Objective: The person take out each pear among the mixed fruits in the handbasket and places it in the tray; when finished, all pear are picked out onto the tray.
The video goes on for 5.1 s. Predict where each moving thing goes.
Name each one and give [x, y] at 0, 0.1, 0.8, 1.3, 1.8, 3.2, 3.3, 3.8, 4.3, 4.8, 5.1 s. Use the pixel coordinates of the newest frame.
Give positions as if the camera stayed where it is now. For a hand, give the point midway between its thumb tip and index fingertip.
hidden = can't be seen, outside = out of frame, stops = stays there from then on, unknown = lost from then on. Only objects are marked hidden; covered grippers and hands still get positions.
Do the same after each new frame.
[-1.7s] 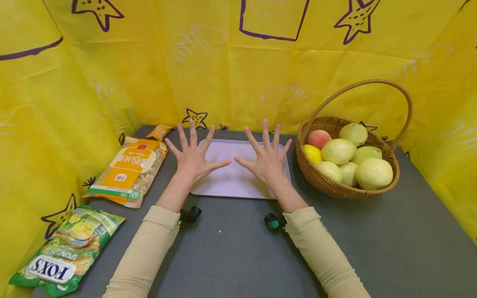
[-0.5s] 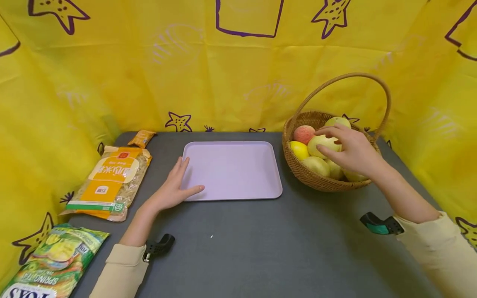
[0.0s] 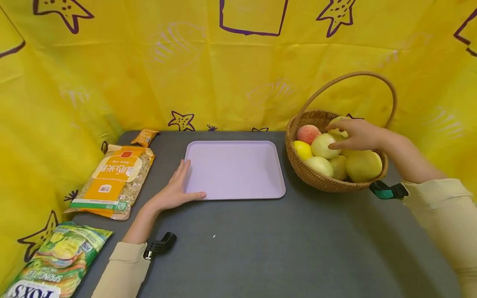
pale yellow-green pear: [326, 146] [326, 146] [326, 145] [330, 143] [330, 141] [269, 144] [263, 146] [239, 151] [225, 149] [210, 146] [205, 147]
right hand: [327, 138] [326, 139] [324, 144] [327, 142] [327, 139] [270, 142] [262, 144] [237, 149] [222, 145] [206, 142] [202, 143]

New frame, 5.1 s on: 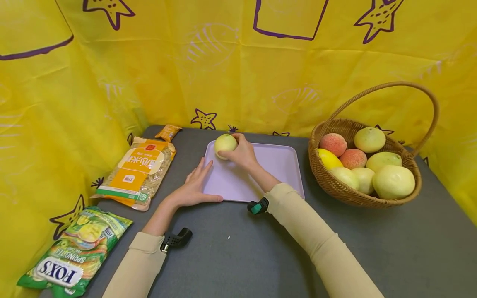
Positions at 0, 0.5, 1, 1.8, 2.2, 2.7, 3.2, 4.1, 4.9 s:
right hand: [223, 143] [222, 143] [226, 145] [246, 159] [261, 171] [283, 188] [331, 177] [381, 176] [383, 182]

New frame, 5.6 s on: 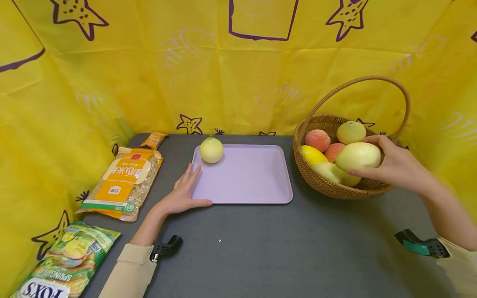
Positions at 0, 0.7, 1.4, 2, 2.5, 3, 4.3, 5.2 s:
pale yellow-green pear: [359, 158] [326, 146] [283, 142] [263, 150] [252, 154] [244, 152] stops
right hand: [357, 157] [322, 144] [279, 139] [258, 147] [248, 150] [241, 147] [241, 148] [256, 164]

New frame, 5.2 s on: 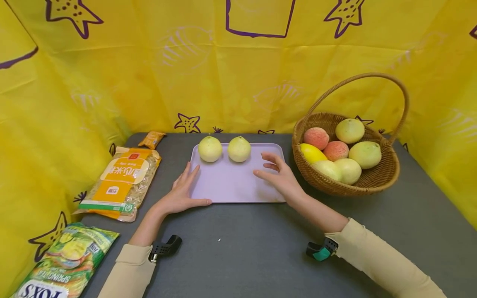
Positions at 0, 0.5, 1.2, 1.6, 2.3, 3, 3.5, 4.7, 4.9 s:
pale yellow-green pear: [350, 131] [350, 131] [350, 131] [350, 131] [350, 131] [348, 130] [348, 129] [337, 143] [334, 146]
right hand: [255, 163] [272, 174] [318, 149] [338, 127] [347, 115] [345, 127] [344, 126] [336, 138] [334, 141]

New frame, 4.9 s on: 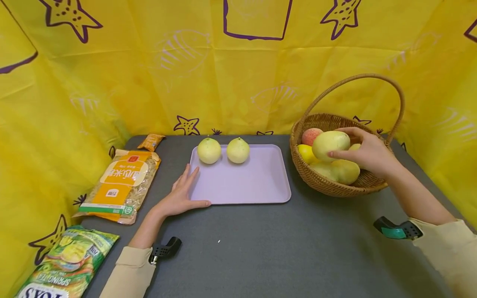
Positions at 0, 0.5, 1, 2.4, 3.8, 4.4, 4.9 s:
pale yellow-green pear: [331, 147] [320, 151] [297, 154] [265, 163] [266, 153] stops
right hand: [332, 142] [323, 146] [295, 153] [263, 158] [264, 149] [266, 154] [265, 169]

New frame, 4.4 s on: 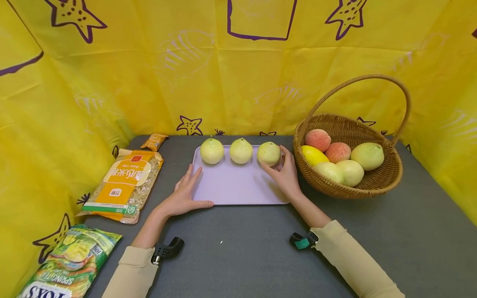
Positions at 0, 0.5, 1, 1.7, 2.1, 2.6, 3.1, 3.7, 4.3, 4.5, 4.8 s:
pale yellow-green pear: [328, 173] [328, 173] [328, 173] [328, 173] [328, 173] [328, 173] [328, 173] [327, 171] [328, 170] [330, 167] [334, 165]
right hand: [269, 155] [268, 170] [270, 181] [289, 184] [311, 166] [320, 157] [321, 166] [320, 172] [324, 171] [326, 168] [328, 161]

